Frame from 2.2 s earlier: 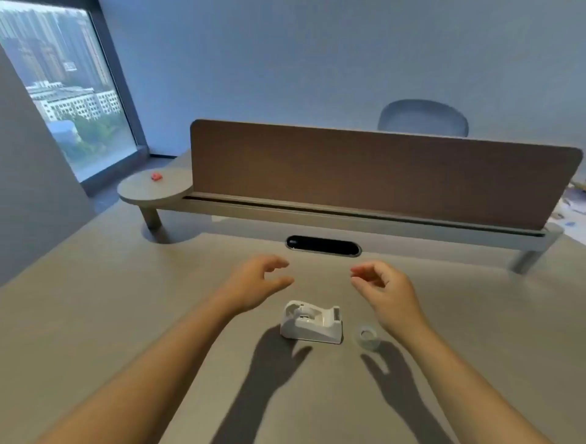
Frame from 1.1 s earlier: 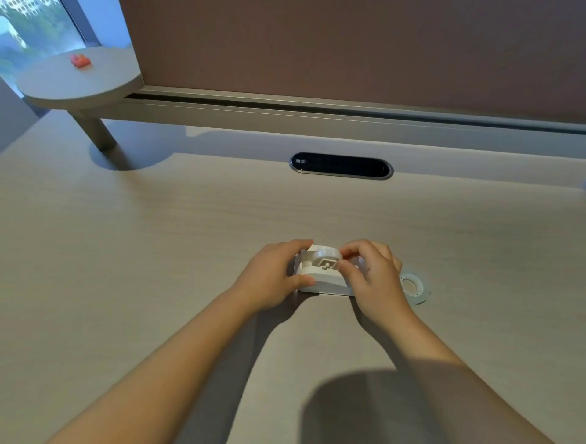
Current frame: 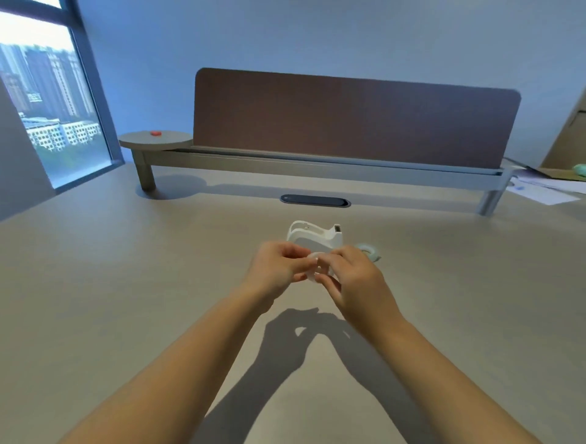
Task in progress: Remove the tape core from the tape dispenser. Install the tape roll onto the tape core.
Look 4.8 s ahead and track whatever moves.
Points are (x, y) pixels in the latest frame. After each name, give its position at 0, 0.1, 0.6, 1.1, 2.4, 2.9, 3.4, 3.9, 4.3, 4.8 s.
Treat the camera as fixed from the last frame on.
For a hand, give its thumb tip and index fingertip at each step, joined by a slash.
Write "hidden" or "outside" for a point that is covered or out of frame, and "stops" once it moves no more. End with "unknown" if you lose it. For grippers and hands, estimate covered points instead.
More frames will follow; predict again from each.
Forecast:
small white square tape core: (318, 265) (320, 266) (328, 269) (332, 276) (378, 267) (406, 266) (383, 256) (352, 254) stops
white empty tape ring: (316, 266) (318, 268) (324, 270) (323, 276) (318, 276) stops
clear tape roll: (367, 252) (367, 252) (367, 252) (367, 252) (367, 252) (371, 254) (357, 253) (342, 256) stops
left hand: (318, 255)/(322, 253) (320, 253)/(323, 254) (321, 256)/(323, 263) (329, 261)/(322, 276) (317, 255)/(311, 261) (366, 253)/(363, 249) (353, 249)/(362, 256) (341, 253)/(349, 255) stops
right hand: (316, 279)/(316, 264) (318, 279)/(317, 265) (320, 270)/(324, 263) (321, 280)/(323, 271) (378, 263)/(376, 257) (401, 264)/(403, 258) (381, 255)/(381, 250) (348, 255)/(351, 248) (348, 257)/(350, 253) (348, 263)/(349, 261)

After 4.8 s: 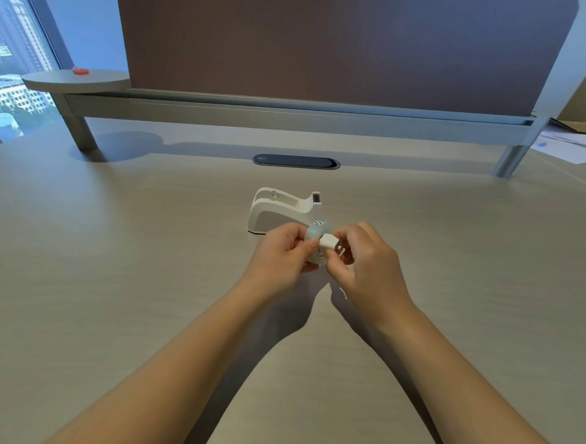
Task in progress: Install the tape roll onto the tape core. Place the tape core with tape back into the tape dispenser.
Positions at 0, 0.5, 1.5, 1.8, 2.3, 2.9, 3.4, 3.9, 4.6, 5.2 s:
small white square tape core: (330, 243) (320, 253) (336, 234) (332, 236) (329, 238) (324, 243) (328, 241) (327, 244) (322, 241) (265, 181)
clear tape roll: (319, 240) (312, 253) (321, 237) (319, 239) (319, 241) (319, 249) (329, 240) (327, 243) (322, 239) (264, 181)
left hand: (317, 232)/(324, 238) (313, 234)/(321, 249) (320, 228)/(329, 239) (320, 230)/(327, 240) (319, 231)/(328, 243) (319, 230)/(327, 248) (324, 225)/(339, 230) (325, 241)/(321, 239) (322, 236)/(324, 225) (263, 174)/(260, 169)
right hand: (325, 249)/(328, 244) (319, 260)/(320, 252) (327, 234)/(332, 217) (330, 234)/(332, 207) (324, 237)/(328, 226) (324, 243)/(320, 233) (337, 233)/(328, 238) (325, 237)/(330, 243) (323, 232)/(322, 225) (294, 196)/(301, 176)

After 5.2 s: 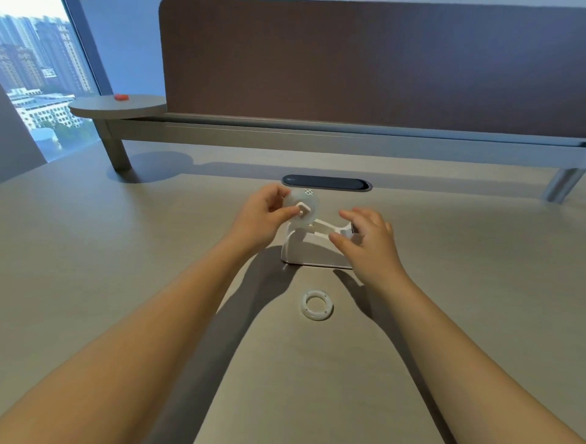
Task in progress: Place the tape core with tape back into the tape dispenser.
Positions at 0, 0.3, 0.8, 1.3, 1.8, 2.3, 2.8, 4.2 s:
small white square tape core: (302, 209) (309, 221) (310, 228) stops
clear tape roll: (300, 208) (309, 217) (310, 223) stops
left hand: (300, 203)/(297, 196) (310, 215)/(310, 204) (306, 206)/(313, 212) (303, 211)/(304, 204) (299, 227)/(298, 213) (308, 222)/(299, 214) (316, 232)/(304, 212) (314, 232)/(304, 214)
right hand: (332, 225)/(339, 203) (318, 234)/(327, 215) (318, 234)/(327, 215) (317, 232)/(325, 215) (312, 210)/(311, 213) (306, 207)/(326, 218) (341, 219)/(324, 201) (352, 229)/(361, 241)

